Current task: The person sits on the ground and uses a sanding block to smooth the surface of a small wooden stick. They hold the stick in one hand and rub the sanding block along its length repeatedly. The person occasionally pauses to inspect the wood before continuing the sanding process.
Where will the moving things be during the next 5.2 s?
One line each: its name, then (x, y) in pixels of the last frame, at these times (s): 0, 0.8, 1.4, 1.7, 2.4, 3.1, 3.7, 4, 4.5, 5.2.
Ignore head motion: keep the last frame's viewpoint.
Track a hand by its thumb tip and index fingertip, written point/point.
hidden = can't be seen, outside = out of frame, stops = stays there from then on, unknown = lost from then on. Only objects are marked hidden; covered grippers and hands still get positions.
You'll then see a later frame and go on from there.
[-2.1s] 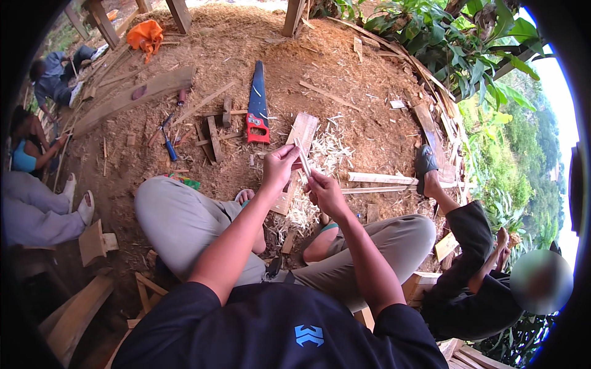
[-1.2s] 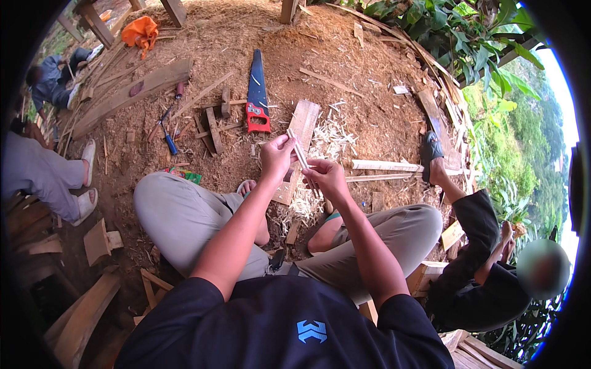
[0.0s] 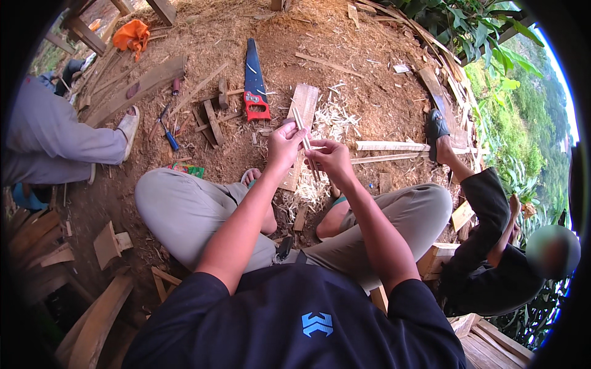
pair of thin wooden sticks: (307, 145) (305, 145) (304, 145) (301, 144) (300, 141) (301, 137) (295, 137) (300, 136) (300, 137) (301, 141)
left hand: (305, 128)/(306, 124) (305, 132)/(305, 124) (302, 129)/(304, 126) (299, 128)/(300, 124) (296, 126)/(297, 121) (297, 126)/(298, 119) (282, 118)/(289, 117) (295, 126)/(293, 118) (300, 129)/(294, 118) (302, 132)/(299, 121)

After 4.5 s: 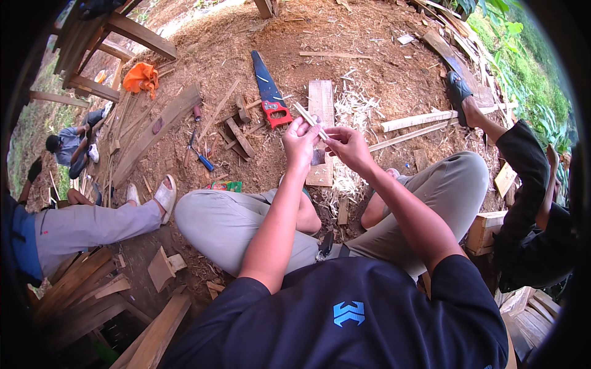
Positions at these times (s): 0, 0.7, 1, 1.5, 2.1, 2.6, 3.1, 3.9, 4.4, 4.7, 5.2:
pair of thin wooden sticks: (321, 133) (324, 136) (324, 139) (325, 137) (326, 139) (327, 139) (328, 138) (339, 133) (364, 109) (363, 106) (381, 100)
left hand: (318, 125)/(311, 115) (321, 127)/(316, 117) (323, 130)/(318, 117) (326, 130)/(315, 117) (327, 130)/(317, 117) (327, 130)/(317, 117) (331, 131)/(321, 118) (340, 130)/(330, 118) (352, 131)/(352, 131) (344, 129)/(347, 127) (296, 108)/(296, 102)
right hand: (328, 139)/(325, 133) (331, 137)/(327, 136) (329, 138)/(327, 139) (328, 142)/(328, 140) (329, 144)/(329, 139) (329, 145)/(330, 139) (330, 143)/(331, 139) (338, 141)/(337, 139) (360, 111)/(359, 110) (360, 107)/(359, 103) (379, 95)/(379, 93)

